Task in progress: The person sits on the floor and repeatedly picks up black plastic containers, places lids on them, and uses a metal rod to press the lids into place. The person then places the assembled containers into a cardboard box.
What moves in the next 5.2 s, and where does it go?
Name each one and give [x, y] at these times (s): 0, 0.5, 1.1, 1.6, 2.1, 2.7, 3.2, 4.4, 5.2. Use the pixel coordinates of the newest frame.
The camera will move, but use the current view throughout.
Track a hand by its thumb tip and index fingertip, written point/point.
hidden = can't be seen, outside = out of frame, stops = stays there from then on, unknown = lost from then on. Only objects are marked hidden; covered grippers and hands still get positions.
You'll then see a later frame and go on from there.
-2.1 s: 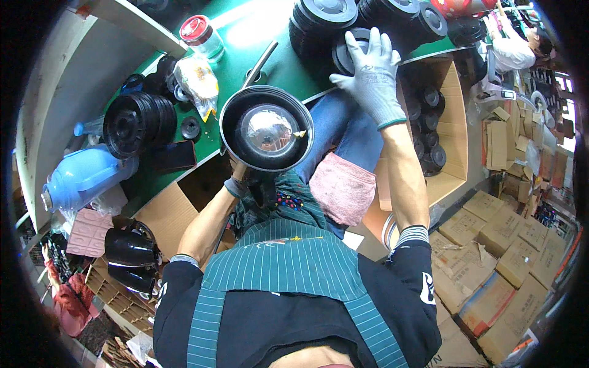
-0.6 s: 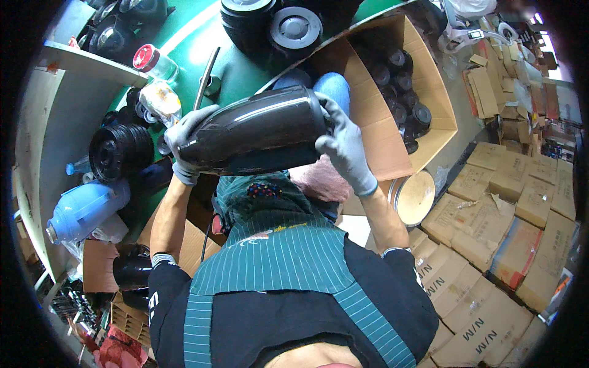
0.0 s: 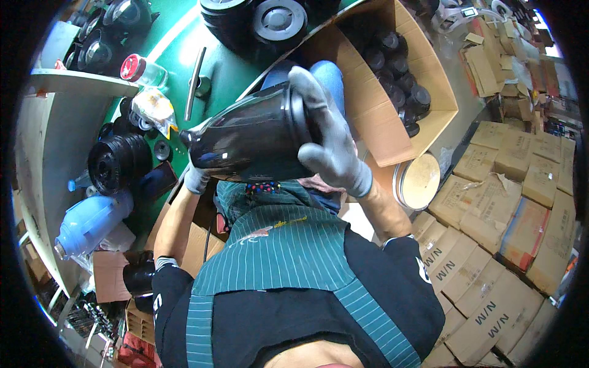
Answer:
black plastic jug: [247, 136] [237, 125] [245, 139] [328, 128] [311, 174] stops
round black lid: [300, 124] [304, 113] [314, 131] [365, 88] [296, 156] stops
metal T-handle wrench: [196, 84] [196, 84] [196, 84] [196, 84] [201, 80] [306, 116] [308, 133] hidden [280, 112]
left hand: [214, 136]/[218, 123] [194, 128]/[194, 109] [184, 131]/[209, 122] [269, 157]/[275, 136] [200, 98]/[193, 84] [337, 186]/[343, 126] [285, 90]/[294, 89] [303, 161]/[285, 154] [299, 143]/[268, 148]
right hand: [306, 156]/[299, 72] [301, 142]/[310, 83] [318, 157]/[311, 86] [370, 99]/[340, 71] [362, 112]/[311, 83] [304, 73]/[275, 72] [361, 153]/[350, 168] [342, 62]/[284, 56] [283, 59]/[266, 70]

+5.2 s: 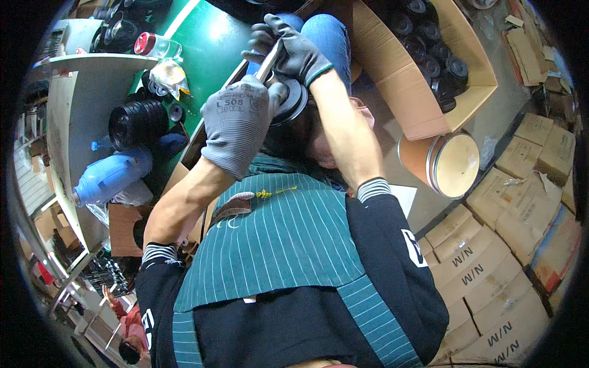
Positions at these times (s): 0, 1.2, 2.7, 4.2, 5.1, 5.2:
black plastic jug: [285, 136] [285, 136] [294, 138] outside stops
metal T-handle wrench: [270, 64] [267, 83] [206, 49] [195, 45] stops
black plastic jug: hidden hidden hidden outside [220, 73] [215, 75]
left hand: [282, 91]/[251, 98] [281, 49]/[265, 69] [210, 57]/[209, 67] outside [201, 110]/[182, 84] [195, 94]/[186, 79]
right hand: [275, 17]/[259, 28] [307, 130]/[322, 137] [296, 140]/[288, 101] [265, 45]/[247, 35] [245, 79]/[248, 37] [240, 80]/[247, 46]

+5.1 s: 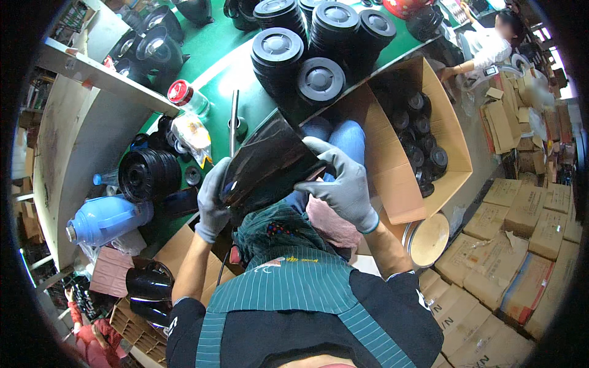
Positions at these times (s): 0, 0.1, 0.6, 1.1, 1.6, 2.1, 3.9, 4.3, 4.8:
metal T-handle wrench: [235, 124] [235, 124] [235, 124] [235, 124] [235, 124] [235, 124] [237, 114] [332, 173] [331, 167]
black plastic jug: [269, 167] [263, 167] [250, 159] [257, 168] [274, 166] [271, 180] [332, 225] [322, 218] [323, 225]
round black lid: [321, 80] [321, 80] [320, 79] [304, 150] [322, 153] [326, 175] [347, 209] [322, 208] [318, 210]
left hand: [234, 191]/[222, 161] [232, 175]/[223, 155] [239, 178]/[244, 169] [251, 175]/[258, 167] [241, 168]/[244, 156] [240, 172]/[241, 159] [241, 127]/[232, 113] [312, 187]/[331, 165] [342, 220]/[347, 170]
right hand: [299, 186]/[308, 147] [296, 188]/[304, 154] [305, 99]/[321, 62] [304, 182]/[303, 125] [324, 165]/[316, 130] [323, 193]/[322, 135] [325, 235]/[358, 189] [360, 200]/[375, 168] [329, 140]/[308, 131]

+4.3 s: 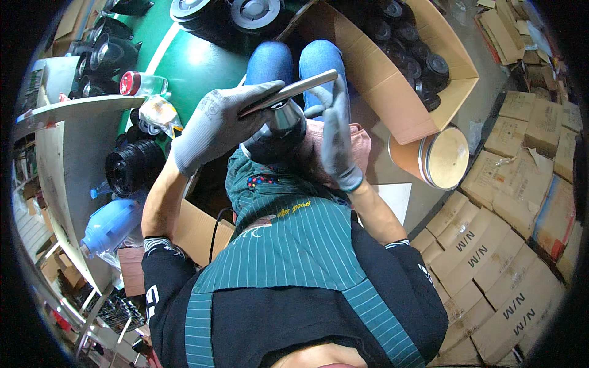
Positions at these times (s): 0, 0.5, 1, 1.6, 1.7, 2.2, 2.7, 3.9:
metal T-handle wrench: [287, 95] [287, 89] [267, 124] [286, 102] [272, 157] [284, 111] [268, 110] [177, 80]
black plastic jug: [274, 147] [271, 155] [267, 164] [267, 164] [267, 164] [271, 166] [274, 167] [112, 19]
round black lid: [274, 136] [269, 140] [269, 140] [269, 140] [269, 140] [266, 143] [263, 146] outside
left hand: [265, 117]/[277, 85] [311, 145]/[288, 83] [262, 75]/[283, 66] [311, 55]/[323, 35] [249, 58]/[254, 43] [296, 126]/[275, 125] [266, 118]/[252, 117] [131, 36]/[106, 36]
right hand: [323, 115]/[341, 76] [275, 62]/[252, 62] [304, 191]/[303, 186] [240, 170]/[233, 170] [279, 76]/[241, 92] [282, 100]/[286, 99] [274, 125]/[284, 89] [291, 43]/[255, 54]

